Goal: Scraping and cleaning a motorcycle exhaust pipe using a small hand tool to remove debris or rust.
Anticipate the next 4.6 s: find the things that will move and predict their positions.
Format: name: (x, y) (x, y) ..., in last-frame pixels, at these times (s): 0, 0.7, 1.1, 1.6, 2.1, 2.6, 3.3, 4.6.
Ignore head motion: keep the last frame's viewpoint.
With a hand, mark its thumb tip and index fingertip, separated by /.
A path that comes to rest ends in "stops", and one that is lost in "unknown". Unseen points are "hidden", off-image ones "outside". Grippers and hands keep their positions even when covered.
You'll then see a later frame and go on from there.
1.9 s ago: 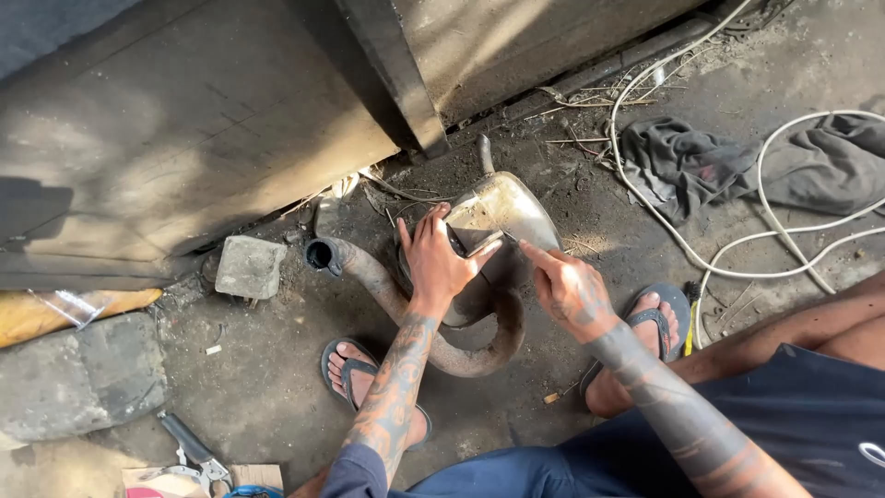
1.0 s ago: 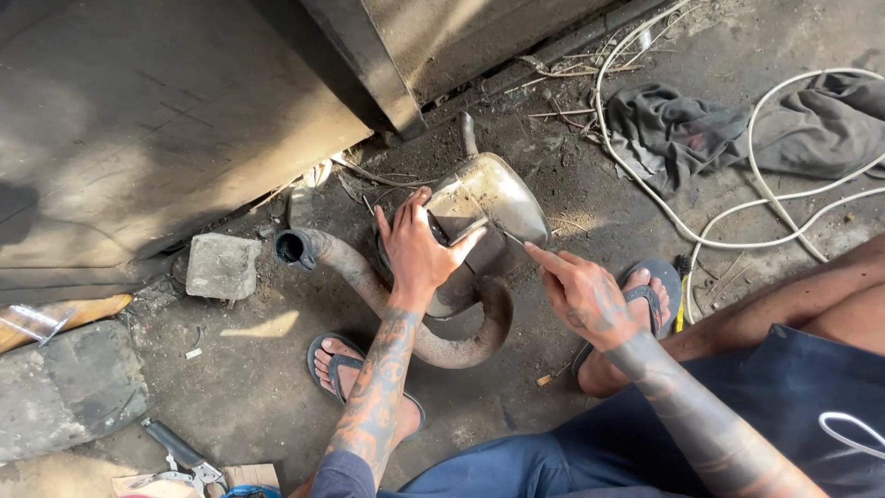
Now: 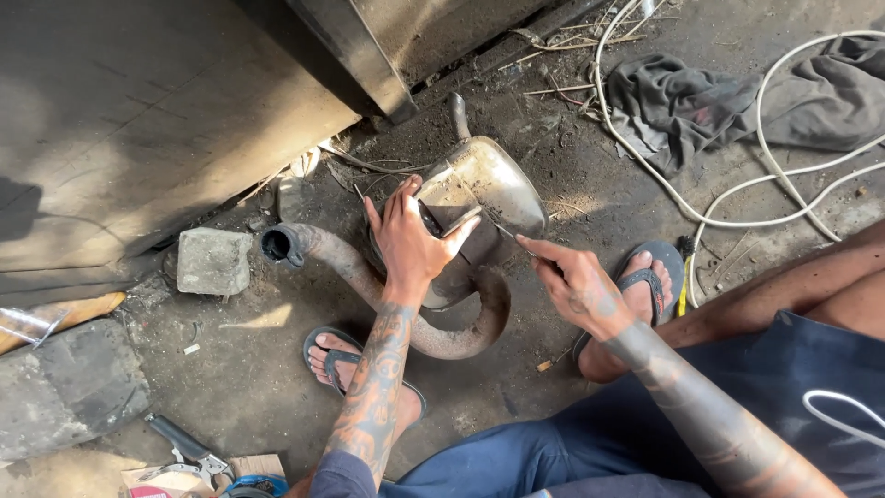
small black-handled screwdriver: (516, 238) (516, 237) (484, 200) (491, 183) (507, 218) (504, 224) (487, 203) (467, 174)
right hand: (542, 263)/(521, 243) (544, 270)/(516, 233) (511, 228)/(481, 198) (515, 204)/(487, 177) (532, 239)/(502, 219) (538, 248)/(507, 230) (511, 229)/(489, 195) (495, 195)/(471, 181)

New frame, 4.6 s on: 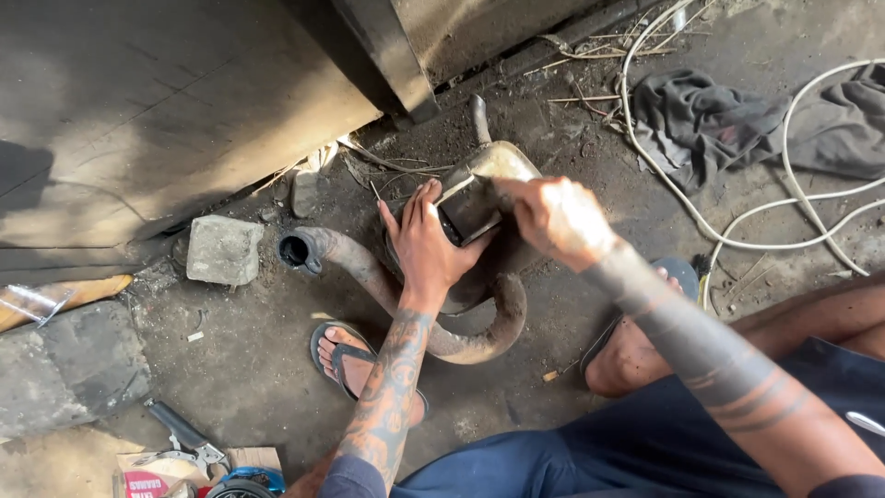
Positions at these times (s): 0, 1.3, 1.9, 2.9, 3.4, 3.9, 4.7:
small black-handled screwdriver: (494, 181) (510, 213) (544, 214) (536, 227) (529, 217) (549, 224) (530, 223)
left hand: (490, 233)/(440, 185) (490, 228)/(437, 184) (492, 224)/(438, 186) (494, 220)/(434, 186) (491, 212)/(430, 185) (496, 218)/(435, 187) (499, 216)/(438, 187)
right hand: (521, 205)/(498, 189) (539, 245)/(513, 220) (571, 240)/(545, 211) (569, 251)/(539, 226) (558, 250)/(533, 217) (563, 246)/(554, 224) (552, 243)/(528, 225)

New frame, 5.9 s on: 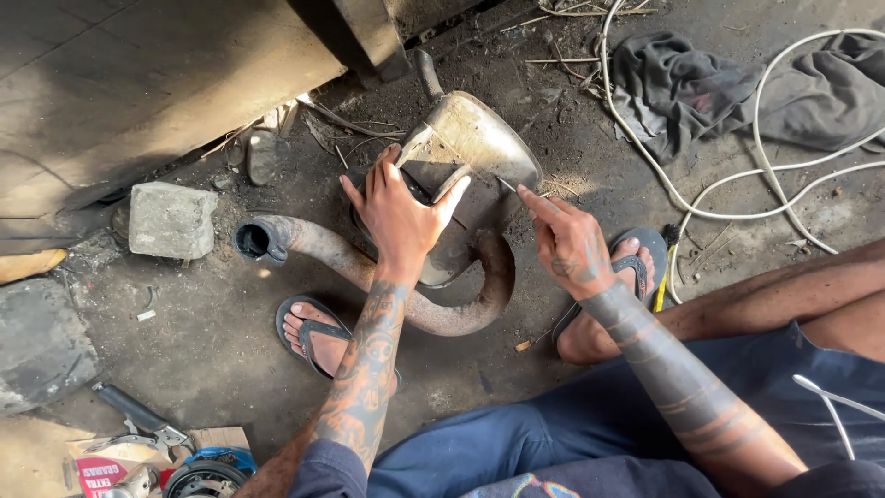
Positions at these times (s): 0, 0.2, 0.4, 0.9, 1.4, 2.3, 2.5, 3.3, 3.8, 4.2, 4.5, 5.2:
small black-handled screwdriver: (517, 191) (571, 143) (566, 153) (509, 194) (524, 176) (521, 191) (520, 190) (518, 190) (526, 192) (525, 189) (522, 188) (518, 183)
right hand: (538, 210)/(516, 192) (585, 173)/(564, 144) (576, 196)/(564, 155) (533, 216)/(512, 194) (545, 202)/(517, 179) (540, 214)/(521, 189) (538, 212)/(518, 187) (542, 207)/(519, 189) (549, 211)/(530, 189) (550, 206)/(527, 187) (547, 208)/(523, 188) (543, 205)/(515, 179)

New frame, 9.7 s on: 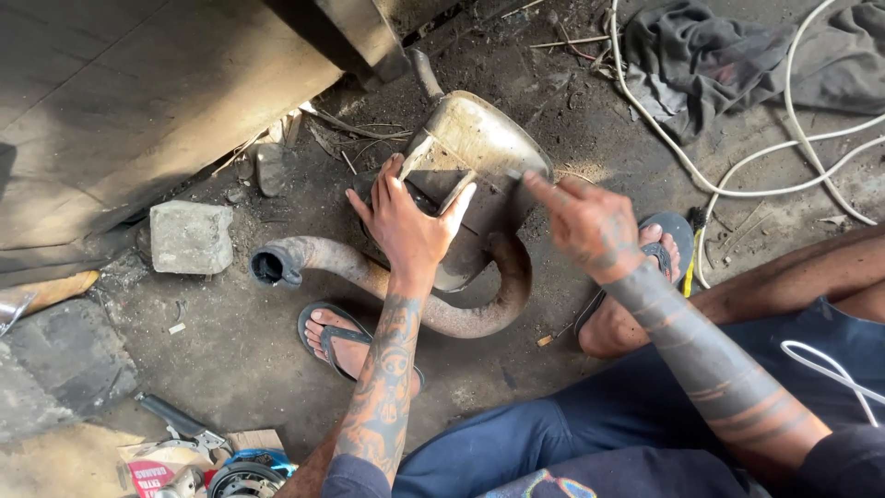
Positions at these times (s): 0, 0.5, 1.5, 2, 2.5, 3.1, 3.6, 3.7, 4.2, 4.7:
small black-handled screwdriver: (524, 178) (526, 184) (520, 168) (507, 175) (504, 189) (520, 153) (628, 192) (618, 215) stops
right hand: (554, 195)/(525, 179) (557, 200)/(530, 186) (549, 184)/(526, 173) (537, 183)/(511, 178) (538, 191)/(508, 183) (528, 149)/(518, 150) (639, 202)/(633, 194) (624, 214)/(614, 204) (688, 238)/(692, 245) (731, 227)/(735, 239)

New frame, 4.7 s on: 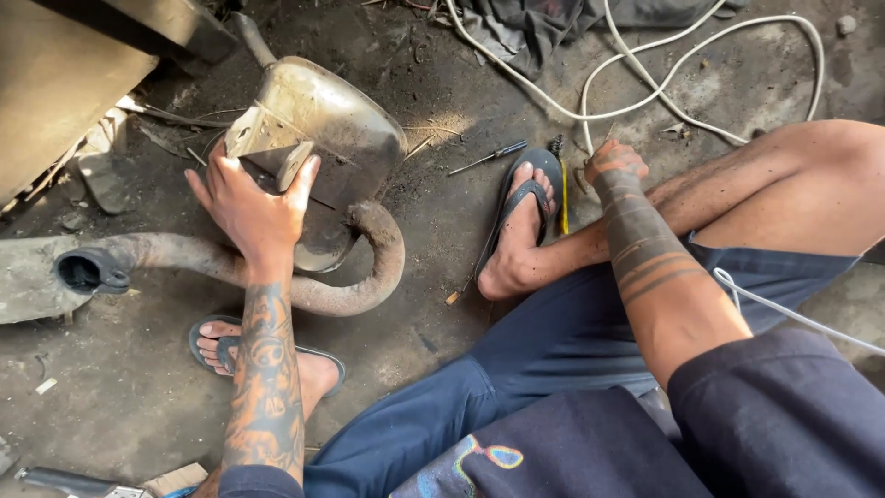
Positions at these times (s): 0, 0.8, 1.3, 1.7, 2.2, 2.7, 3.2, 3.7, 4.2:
yellow-handled wire brush: (563, 191) (593, 123) (440, 185) (383, 208) (374, 187) (284, 118) (269, 119) (270, 125) (299, 135)
left hand: (323, 159)/(237, 136) (321, 150)/(233, 133) (324, 166)/(244, 152) (334, 171)/(245, 150) (333, 169)/(249, 152) (337, 173)/(246, 149) (333, 173)/(245, 149) (335, 178)/(251, 152) (335, 174)/(249, 155)
right hand: (601, 151)/(608, 162) (612, 130)/(613, 143) (488, 221)/(470, 177) (431, 233)/(408, 205) (435, 213)/(413, 191) (346, 138)/(316, 124) (334, 138)/(301, 127) (333, 135)/(310, 127) (375, 153)/(334, 141)

